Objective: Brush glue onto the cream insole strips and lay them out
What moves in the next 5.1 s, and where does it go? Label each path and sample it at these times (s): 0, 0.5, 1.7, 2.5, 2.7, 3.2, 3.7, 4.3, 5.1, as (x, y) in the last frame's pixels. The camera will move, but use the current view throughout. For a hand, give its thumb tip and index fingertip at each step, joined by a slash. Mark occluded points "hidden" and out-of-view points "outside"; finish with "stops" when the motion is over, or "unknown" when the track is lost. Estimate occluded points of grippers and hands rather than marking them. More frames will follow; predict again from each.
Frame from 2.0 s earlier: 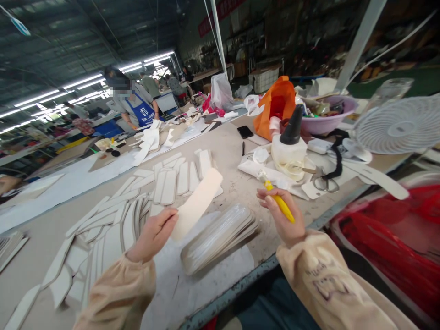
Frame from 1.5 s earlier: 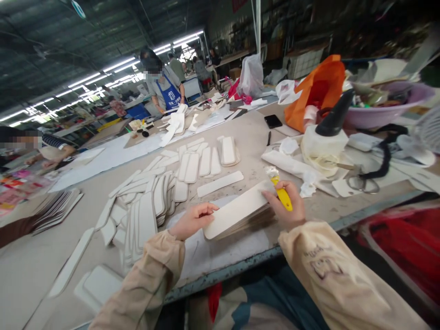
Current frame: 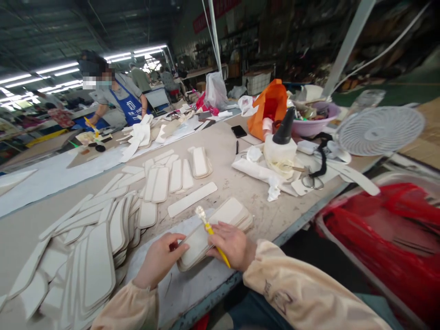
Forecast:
yellow glue brush: (213, 237) (244, 206) (263, 197) (276, 199) (278, 198) (276, 199) stops
cream insole strip: (212, 232) (209, 232) (236, 247) (262, 256) stops
beige rounded backing piece: (212, 234) (210, 234) (237, 249) (264, 259) stops
left hand: (186, 245)/(185, 241) (186, 244)/(185, 241) (229, 265)/(227, 263) (263, 287)/(264, 278) (263, 287)/(264, 279) (264, 293)/(264, 280) (244, 272)/(266, 275) (264, 283)/(266, 274) (248, 265)/(264, 265)
right hand: (209, 252)/(210, 245) (235, 210)/(236, 205) (248, 199)/(260, 196) (260, 203)/(272, 197) stops

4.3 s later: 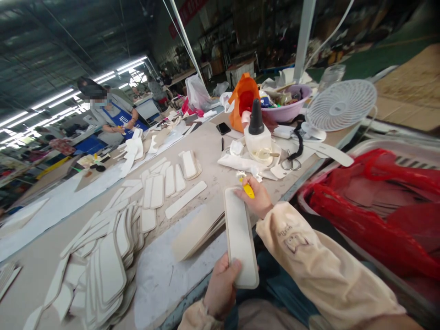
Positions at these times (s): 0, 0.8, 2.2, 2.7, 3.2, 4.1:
yellow glue brush: (247, 188) (246, 188) (245, 192) (244, 190) (253, 186) (238, 191)
cream insole strip: (241, 237) (240, 236) (239, 239) (240, 235) (207, 235) (158, 191)
beige rounded backing piece: (241, 238) (240, 238) (239, 241) (240, 238) (207, 236) (158, 192)
left hand: (242, 258)/(247, 251) (228, 246)/(246, 244) (238, 251)/(242, 247) (236, 244)/(239, 237) (195, 224)/(199, 221) (151, 191)/(153, 192)
right hand: (236, 191)/(245, 188) (235, 192)/(244, 188) (232, 195)/(243, 190) (231, 196)/(241, 190) (241, 184)/(249, 184) (227, 197)/(233, 193)

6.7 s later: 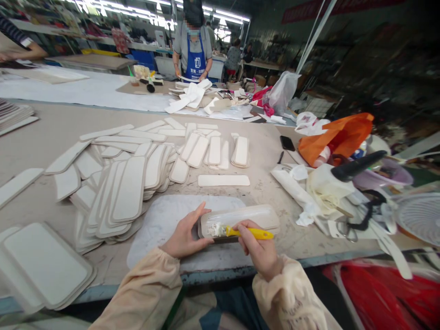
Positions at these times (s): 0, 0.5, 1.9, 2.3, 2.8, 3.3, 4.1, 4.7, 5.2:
yellow glue brush: (241, 233) (293, 226) (251, 243) (272, 239) (241, 242) (245, 235) (298, 242) (328, 238) (328, 235)
left hand: (211, 240)/(204, 203) (209, 237)/(205, 203) (211, 239)/(208, 205) (212, 239)/(207, 206) (212, 238)/(205, 202) (211, 238)/(205, 204) (208, 235)/(207, 209) (204, 193)/(201, 182) (212, 183)/(210, 183)
right hand: (241, 225)/(236, 230) (289, 219)/(282, 223) (247, 242)/(241, 235) (266, 234)/(258, 234) (240, 239)/(233, 240) (242, 234)/(235, 232) (291, 238)/(283, 235) (330, 233)/(315, 229) (330, 231)/(315, 226)

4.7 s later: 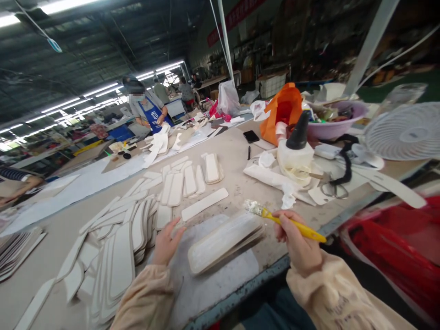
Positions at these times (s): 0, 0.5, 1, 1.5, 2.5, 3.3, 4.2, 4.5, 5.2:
yellow glue brush: (285, 222) (285, 218) (286, 218) (286, 219) (277, 214) (262, 209) (253, 212) (250, 213) (260, 218)
cream insole strip: (205, 204) (205, 204) (208, 201) (208, 201) (211, 231) (224, 234) (223, 239) stops
left hand: (184, 229)/(181, 220) (193, 214)/(194, 213) (192, 214)/(193, 216) (191, 214)/(193, 217) (189, 241)/(191, 244) (195, 249)/(195, 240) (197, 250)/(194, 245) stops
right hand: (283, 217)/(275, 217) (283, 214)/(274, 214) (283, 213)/(275, 216) (282, 213)/(275, 216) (266, 220)/(269, 212) (248, 213)/(258, 207) (246, 218)/(246, 211) (244, 221)/(240, 217) (248, 225)/(252, 218)

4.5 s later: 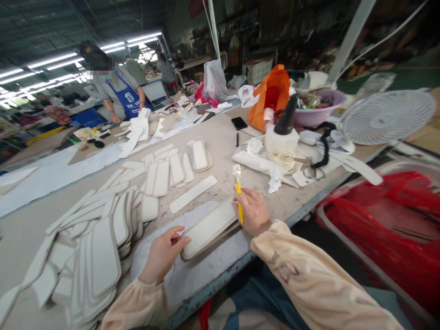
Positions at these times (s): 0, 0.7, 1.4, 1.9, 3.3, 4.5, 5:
yellow glue brush: (239, 197) (249, 202) (251, 198) (286, 187) (299, 186) (293, 189) (292, 190)
cream insole strip: (210, 226) (210, 225) (208, 224) (222, 221) (256, 238) (251, 238) (251, 239)
beige rounded backing piece: (210, 228) (210, 228) (211, 226) (229, 224) (263, 242) (254, 241) (253, 241)
left hand: (187, 236)/(185, 231) (188, 236)/(187, 233) (190, 237)/(184, 242) (205, 247)/(197, 250) (249, 264)/(275, 269) (264, 276)/(255, 253) (261, 276)/(262, 261)
right hand: (234, 205)/(230, 202) (237, 209)/(241, 202) (242, 205)/(245, 198) (270, 192)/(281, 186) (288, 188)/(296, 184) (279, 196)/(291, 189) (278, 194)/(289, 188)

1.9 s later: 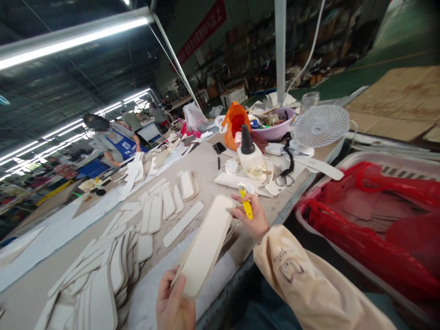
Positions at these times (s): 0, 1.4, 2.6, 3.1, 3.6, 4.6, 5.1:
yellow glue brush: (246, 204) (255, 201) (251, 204) (251, 205) (252, 205) (248, 210) (236, 214)
cream insole strip: (206, 246) (240, 255) (239, 257) (240, 258) (246, 260) (169, 226) (157, 213)
beige rounded backing piece: (206, 247) (243, 259) (239, 260) (240, 261) (247, 263) (169, 227) (157, 214)
left hand: (182, 275)/(178, 280) (225, 285)/(253, 284) (240, 294)/(238, 272) (239, 295)/(244, 280) (240, 277)/(251, 274) (162, 220)/(164, 217) (157, 220)/(158, 220)
right hand: (232, 211)/(244, 203) (244, 205)/(255, 199) (239, 214)/(251, 204) (238, 211)/(250, 204) (240, 209)/(251, 205) (239, 212)/(246, 210) (230, 217)/(231, 214)

